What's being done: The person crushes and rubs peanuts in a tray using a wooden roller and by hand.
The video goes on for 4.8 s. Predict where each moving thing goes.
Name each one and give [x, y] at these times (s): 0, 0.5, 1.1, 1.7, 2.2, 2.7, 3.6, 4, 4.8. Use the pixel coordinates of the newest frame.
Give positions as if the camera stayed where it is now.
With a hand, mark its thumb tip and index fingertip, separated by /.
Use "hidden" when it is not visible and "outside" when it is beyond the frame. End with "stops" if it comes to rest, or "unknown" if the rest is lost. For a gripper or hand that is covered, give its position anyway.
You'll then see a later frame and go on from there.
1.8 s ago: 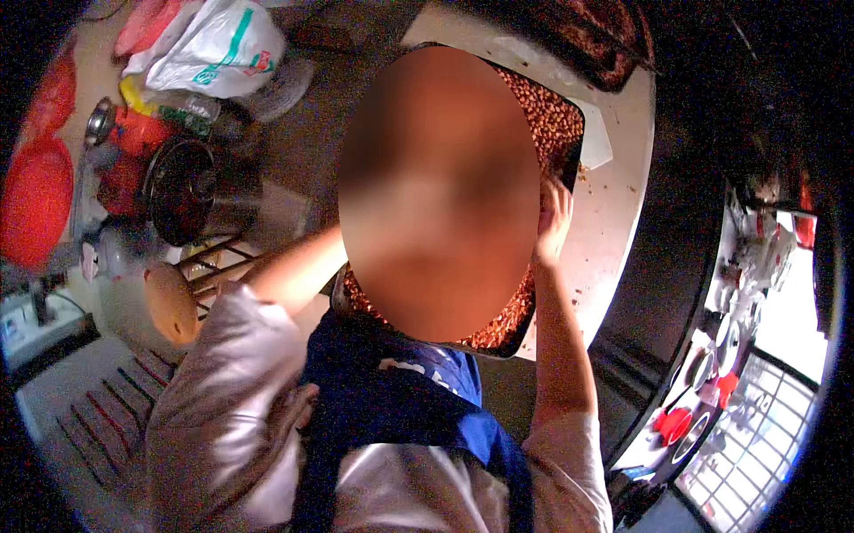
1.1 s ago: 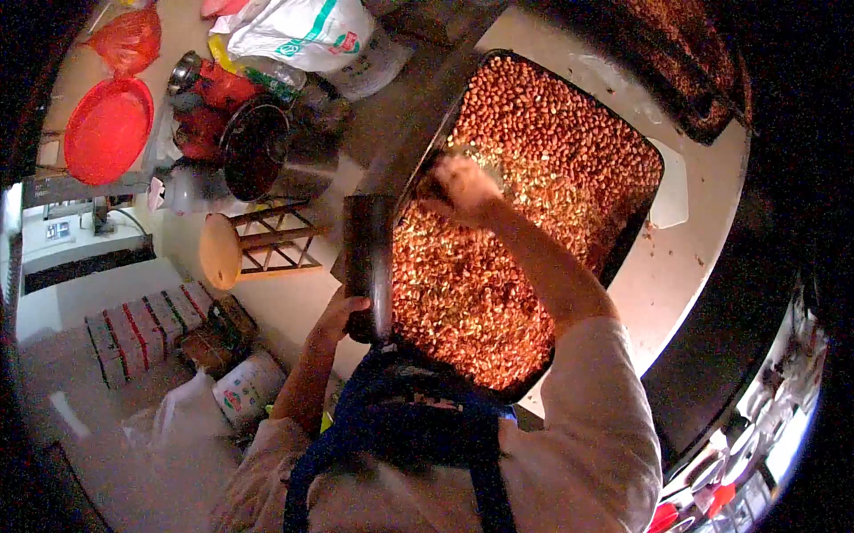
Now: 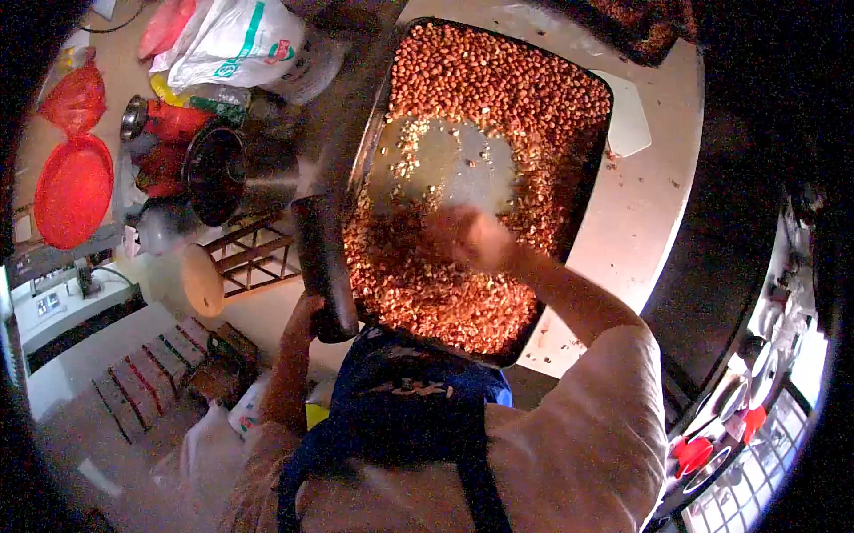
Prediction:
dark wooden roller: [324, 266] [328, 268] [327, 283] [309, 255] [327, 175] [454, 189] [457, 194] [457, 194] [448, 205]
left hand: [321, 300]/[336, 280] [322, 299]/[338, 280] [319, 296]/[340, 292] [301, 291]/[330, 279] [332, 241]/[322, 193] [429, 206]/[459, 156] [471, 132]/[478, 83] [448, 108]/[429, 65] [433, 200]/[424, 148]
right hand: [445, 250]/[431, 230] [541, 163]/[548, 153] [459, 241]/[470, 230] [495, 174]/[528, 144] [394, 238]/[384, 212] [469, 273]/[463, 245] [497, 118]/[529, 83] [565, 103]/[596, 95] [482, 203]/[515, 163]

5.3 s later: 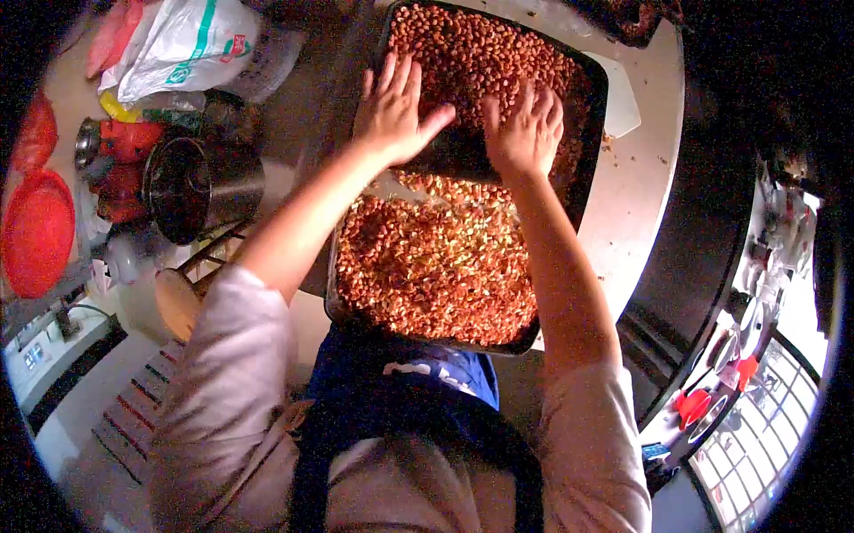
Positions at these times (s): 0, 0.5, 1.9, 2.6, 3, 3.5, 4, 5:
dark wooden roller: [454, 152] [450, 142] [515, 211] [516, 208] [519, 140] [465, 165] [452, 104] [450, 123]
left hand: [449, 111]/[415, 59] [453, 100]/[413, 50] [502, 258]/[496, 193] [501, 265]/[504, 203] [535, 127]/[519, 69] [439, 187]/[461, 133] [437, 66]/[395, 23] [436, 109]/[408, 57]
right hand: [490, 99]/[529, 79] [474, 110]/[512, 94] [525, 221]/[554, 190] [527, 230]/[560, 203] [545, 98]/[570, 80] [494, 189]/[505, 137] [471, 65]/[523, 38] [462, 103]/[502, 76]

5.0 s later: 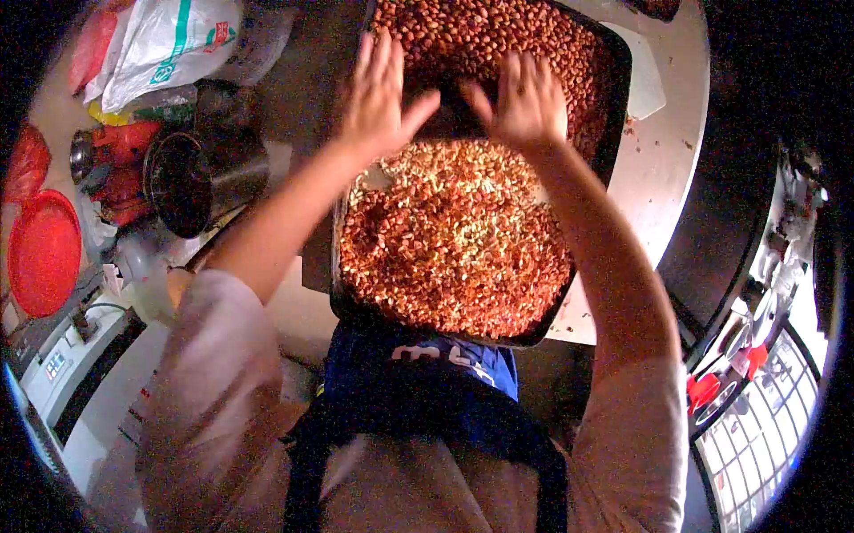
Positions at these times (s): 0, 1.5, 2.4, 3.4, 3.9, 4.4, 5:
dark wooden roller: [451, 112] [529, 171] [538, 93] [438, 92] [444, 149] [445, 100] [427, 128]
left hand: [434, 96]/[396, 37] [515, 218]/[507, 147] [546, 52]/outside [431, 66]/[383, 12] [425, 199]/[404, 128] [408, 129]/[424, 62] [418, 107]/[374, 51]
right hand: [464, 86]/[511, 52] [547, 181]/[576, 147] [560, 58]/[583, 33] [454, 70]/[486, 18] [464, 178]/[488, 127] [477, 124]/[482, 64] [446, 84]/[473, 45]

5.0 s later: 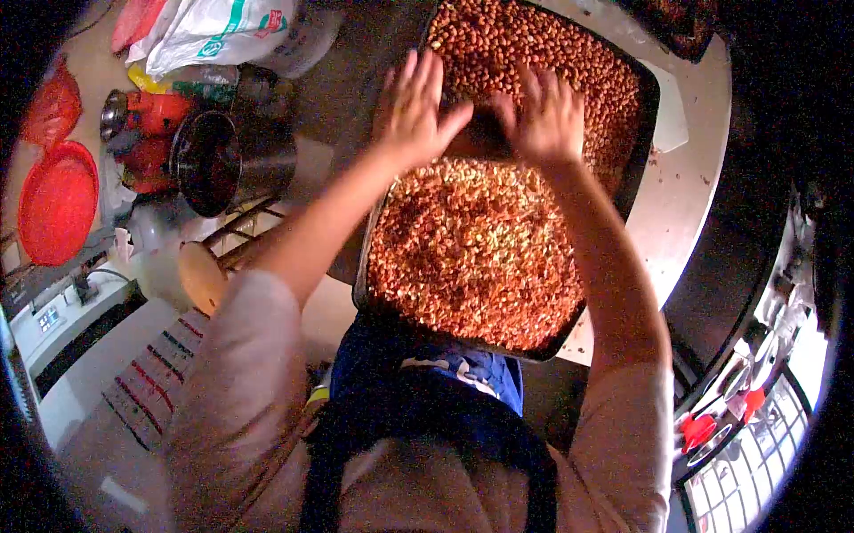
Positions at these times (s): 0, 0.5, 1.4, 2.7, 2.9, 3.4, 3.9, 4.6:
dark wooden roller: [476, 132] [482, 149] [493, 150] [495, 112] [538, 160] [577, 109] [574, 99] [551, 178]
left hand: [471, 111]/[436, 54] [457, 172]/[465, 113] [472, 201]/[464, 133] [456, 136]/[470, 80] [499, 180]/[521, 126] [586, 72]/[549, 14] [586, 63]/[560, 0] [517, 197]/[551, 141]
right hand: [498, 95]/[526, 63] [503, 175]/[515, 119] [505, 185]/[532, 144] [522, 146]/[539, 92] [562, 189]/[589, 142] [611, 70]/[646, 55] [602, 57]/[628, 39] [601, 78]/[624, 64]

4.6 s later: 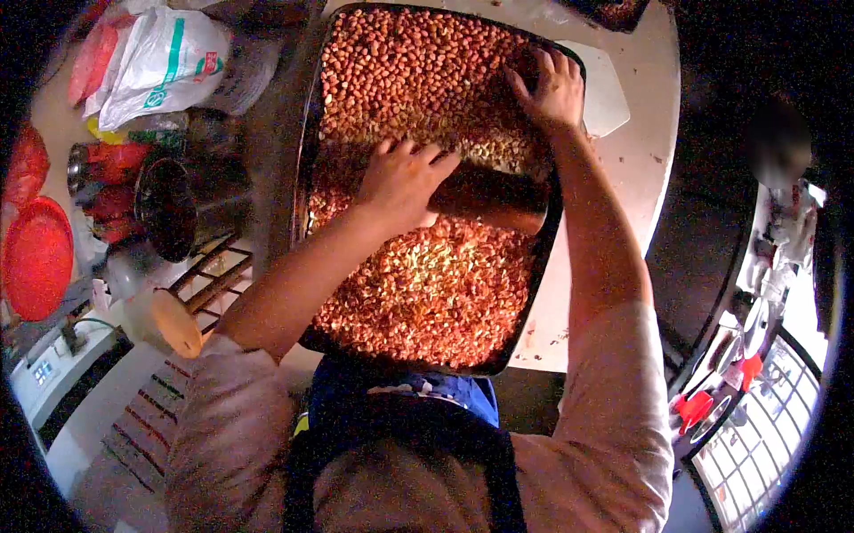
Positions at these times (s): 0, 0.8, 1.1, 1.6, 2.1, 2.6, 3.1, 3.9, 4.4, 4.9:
dark wooden roller: [462, 191] [423, 228] [430, 233] [429, 152] [427, 127] [432, 175] [399, 103] [397, 171] [399, 120] [429, 173]
left hand: [429, 216]/[456, 151] [395, 255]/[413, 194] [391, 260]/[401, 207] [426, 111]/[380, 59] [420, 82]/[384, 33] [393, 208]/[408, 140] [378, 58]/[330, 23] [396, 225]/[366, 152] [378, 78]/[331, 33] [397, 197]/[409, 138]
right hand: [514, 70]/[539, 50] [492, 59]/[517, 47] [490, 203]/[491, 176] [464, 97]/[496, 75] [471, 86]/[497, 66] [464, 203]/[466, 143] [411, 56]/[456, 13] [420, 192]/[448, 137] [410, 69]/[458, 31] [463, 196]/[472, 139]

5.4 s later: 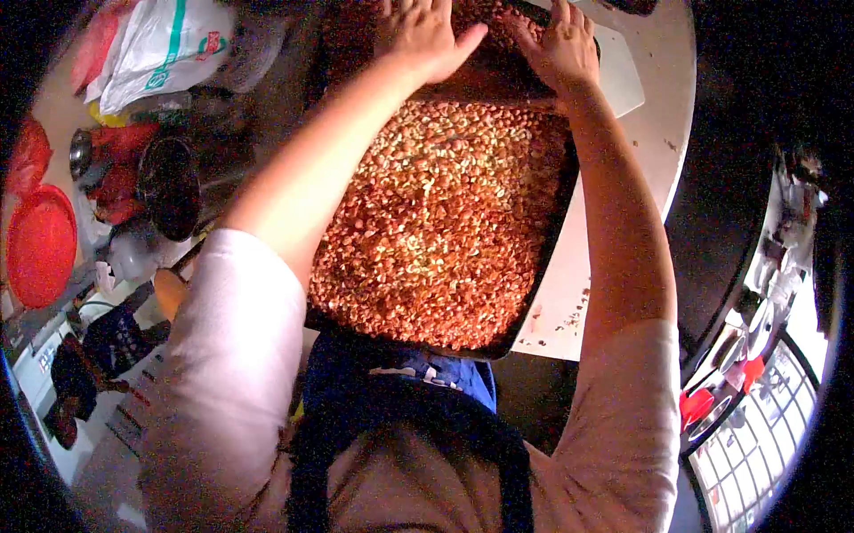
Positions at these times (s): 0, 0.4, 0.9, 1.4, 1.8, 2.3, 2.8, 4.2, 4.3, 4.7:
dark wooden roller: [480, 77] [489, 150] [493, 132] [490, 91] [469, 161] [420, 199] [418, 200] [422, 157] [419, 182] [422, 117]
left hand: [481, 26]/outside [475, 198]/[473, 131] [497, 180]/[482, 98] [510, 67]/outside [442, 193]/[452, 126] [387, 230]/[411, 166] [390, 228]/[410, 165] [415, 158]/[384, 89] [409, 217]/[389, 143] [417, 71]/[365, 20]
right hand: [515, 15]/outside [513, 166]/[546, 133] [513, 141]/[546, 109] [515, 59]/[546, 54] [557, 54]/[566, 47] [517, 73]/[529, 55] [485, 69]/[483, 64] [450, 143]/[483, 118] [447, 198]/[476, 163] [445, 66]/[489, 45]

